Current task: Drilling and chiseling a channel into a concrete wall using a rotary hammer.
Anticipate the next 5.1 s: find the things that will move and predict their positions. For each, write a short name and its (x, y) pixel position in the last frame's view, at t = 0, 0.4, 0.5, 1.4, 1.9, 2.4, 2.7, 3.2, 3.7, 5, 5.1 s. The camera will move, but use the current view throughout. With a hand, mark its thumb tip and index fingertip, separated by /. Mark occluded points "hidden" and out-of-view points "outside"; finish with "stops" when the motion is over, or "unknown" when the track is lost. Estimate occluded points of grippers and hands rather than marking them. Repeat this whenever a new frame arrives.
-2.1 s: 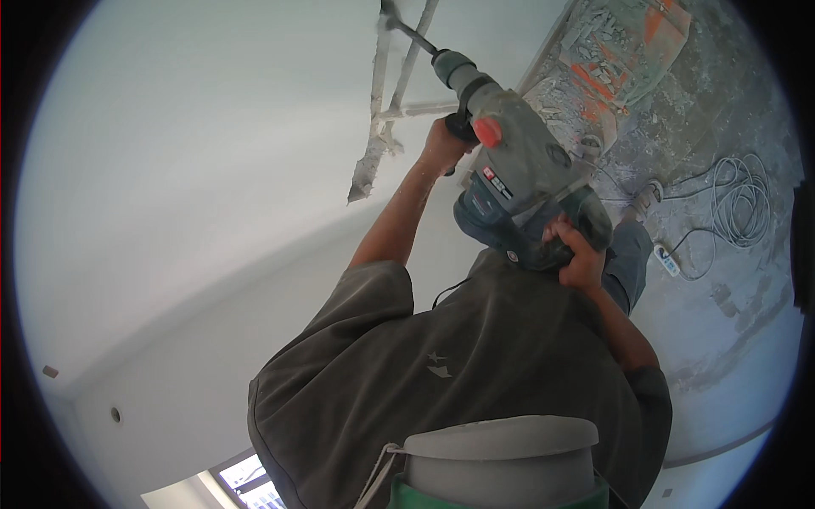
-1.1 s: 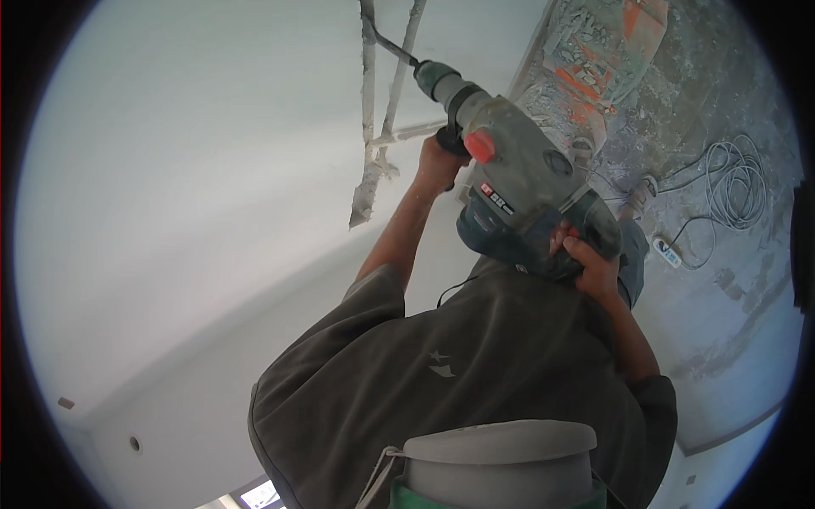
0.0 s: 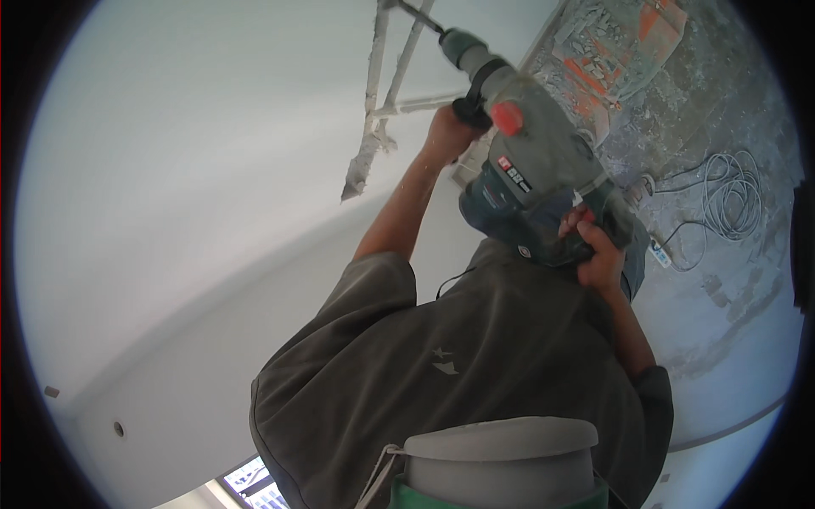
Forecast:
gray and green rotary hammer: (537, 159) (525, 183) (524, 186) (505, 197) (491, 217) (486, 220) (487, 218) (491, 203) (495, 210) (488, 234) (490, 232)
left hand: (483, 130)/(478, 123) (483, 161)/(478, 150) (483, 165)/(478, 154) (467, 171)/(462, 160) (455, 191)/(450, 190) (448, 192)/(446, 186) (450, 196)/(448, 183) (448, 184)/(448, 175) (455, 188)/(453, 182) (454, 210)/(450, 203) (455, 210)/(451, 202)
right hand: (579, 220)/(578, 206) (573, 239)/(569, 229) (571, 236)/(568, 228) (537, 257)/(537, 249) (525, 267)/(525, 257) (520, 275)/(521, 262) (522, 275)/(520, 264) (529, 260)/(528, 243) (533, 265)/(531, 250) (517, 283)/(516, 274) (519, 281)/(518, 272)

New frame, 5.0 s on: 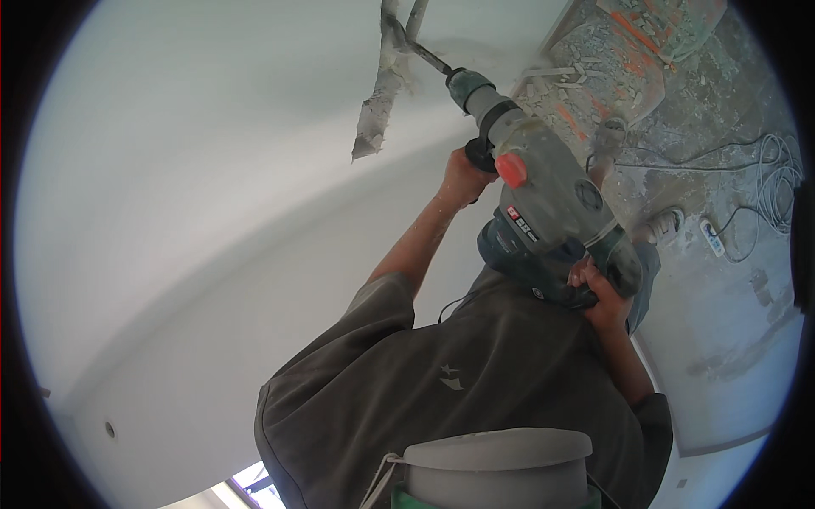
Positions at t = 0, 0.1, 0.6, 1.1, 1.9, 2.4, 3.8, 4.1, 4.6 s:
gray and green rotary hammer: (548, 201) (551, 198) (544, 196) (536, 209) (539, 196) (522, 199) (524, 214) (524, 220) (526, 205)
left hand: (500, 168)/(495, 158) (501, 168)/(495, 158) (495, 172)/(489, 167) (489, 173)/(485, 166) (491, 158)/(484, 145) (479, 166)/(478, 157) (481, 180)/(477, 172) (483, 187)/(479, 172) (483, 173)/(479, 159)
right hand: (589, 271)/(587, 258) (591, 268)/(589, 256) (594, 264)/(591, 253) (588, 274)/(586, 258) (588, 261)/(584, 247) (572, 277)/(575, 256) (562, 274)/(566, 261) (569, 284)/(568, 271) (565, 266)/(565, 257)

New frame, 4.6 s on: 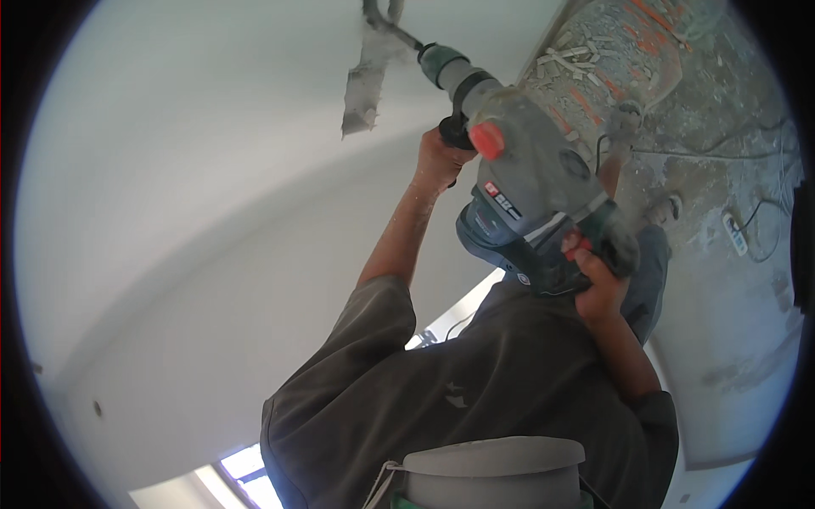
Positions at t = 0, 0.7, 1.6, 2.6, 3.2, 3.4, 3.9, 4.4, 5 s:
gray and green rotary hammer: (528, 178) (516, 181) (510, 201) (499, 199) (505, 189) (503, 192) (549, 173) (538, 201) (554, 193)
left hand: (481, 144)/(477, 128) (472, 149)/(467, 135) (479, 160)/(474, 143) (467, 159)/(467, 142) (471, 148)/(467, 131) (463, 161)/(460, 150) (492, 142)/(491, 130) (482, 177)/(480, 167) (490, 168)/(490, 157)
right hand: (574, 252)/(574, 240) (558, 255)/(556, 243) (545, 283)/(545, 270) (527, 277)/(538, 260) (536, 270)/(535, 257) (540, 263)/(540, 251) (591, 252)/(589, 222) (583, 266)/(579, 233) (609, 269)/(604, 233)

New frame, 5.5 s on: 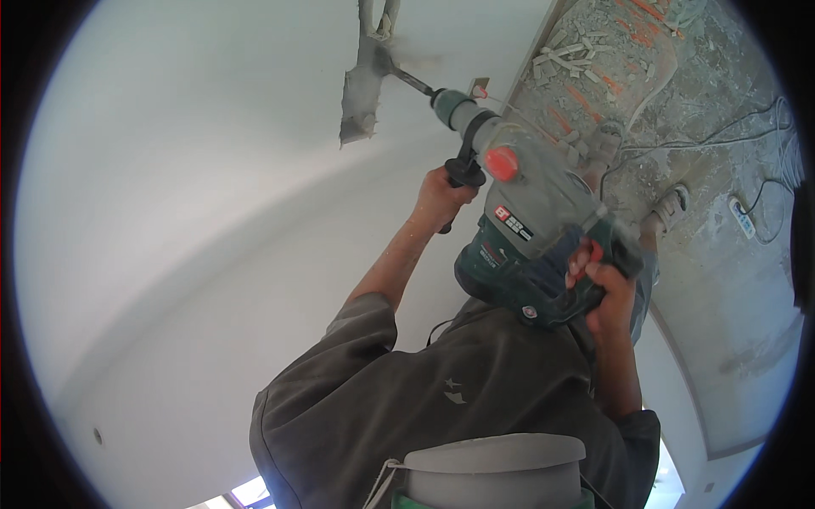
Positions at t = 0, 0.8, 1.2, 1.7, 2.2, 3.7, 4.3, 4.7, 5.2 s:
gray and green rotary hammer: (532, 204) (543, 212) (555, 176) (561, 206) (565, 188) (550, 205) (587, 197) (595, 207) (541, 210)
left hand: (475, 188)/(474, 181) (490, 196)/(487, 187) (499, 159)/(496, 148) (511, 189)/(507, 181) (518, 171)/(515, 158) (505, 189)/(501, 178) (530, 198)/(527, 189) (537, 202)/(534, 189) (497, 200)/(494, 186)
right hand: (594, 267)/(588, 239) (604, 265)/(598, 241) (613, 249)/(609, 223) (619, 262)/(613, 235) (624, 257)/(621, 233) (610, 254)/(606, 229) (650, 249)/(637, 229) (661, 266)/(647, 237) (593, 256)/(591, 238)

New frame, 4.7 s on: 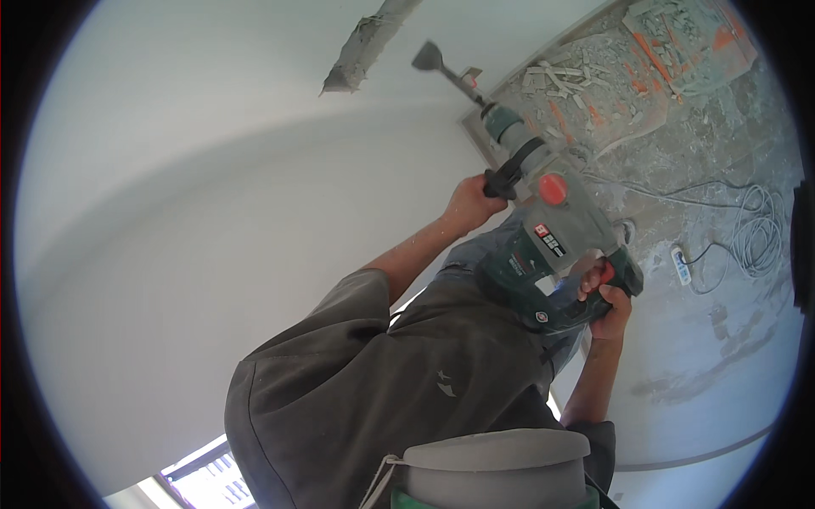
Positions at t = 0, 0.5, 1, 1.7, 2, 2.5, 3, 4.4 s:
gray and green rotary hammer: (558, 223) (506, 211) (506, 195) (529, 200) (551, 170) (505, 194) (514, 180) (541, 176)
left hand: (502, 203)/(501, 190) (463, 191)/(464, 177) (462, 170)/(459, 160) (511, 154)/(519, 135) (517, 136)/(519, 120) (476, 161)/(475, 146) (475, 158)/(472, 145) (521, 131)/(525, 113)
right hand: (608, 291)/(599, 262) (547, 266)/(548, 250) (556, 259)/(554, 256) (570, 291)/(582, 262) (577, 249)/(586, 227) (551, 254)/(558, 229) (570, 238)/(577, 213) (581, 248)/(589, 221)

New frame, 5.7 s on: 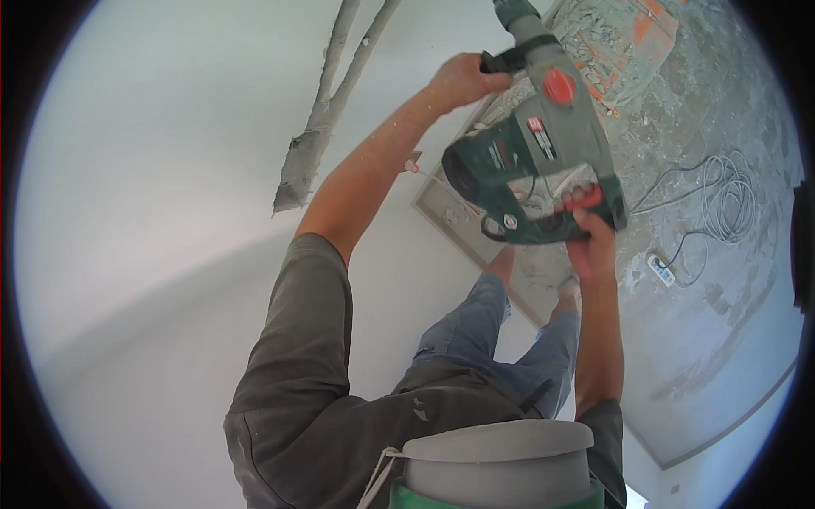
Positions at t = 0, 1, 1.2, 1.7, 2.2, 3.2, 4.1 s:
gray and green rotary hammer: (554, 131) (505, 231) (481, 262) (487, 256) (549, 191) (650, 85) (710, 76)
left hand: (507, 84)/(490, 85) (457, 193)/(455, 183) (435, 229)/(435, 221) (436, 244)/(433, 243) (481, 201)/(466, 202) (564, 99)/(542, 88) (632, 57)/(600, 44)
right hand: (578, 219)/(585, 190) (533, 302)/(535, 276) (520, 318)/(519, 292) (545, 297)/(541, 279) (630, 215)/(616, 202) (734, 129)/(715, 110) unknown

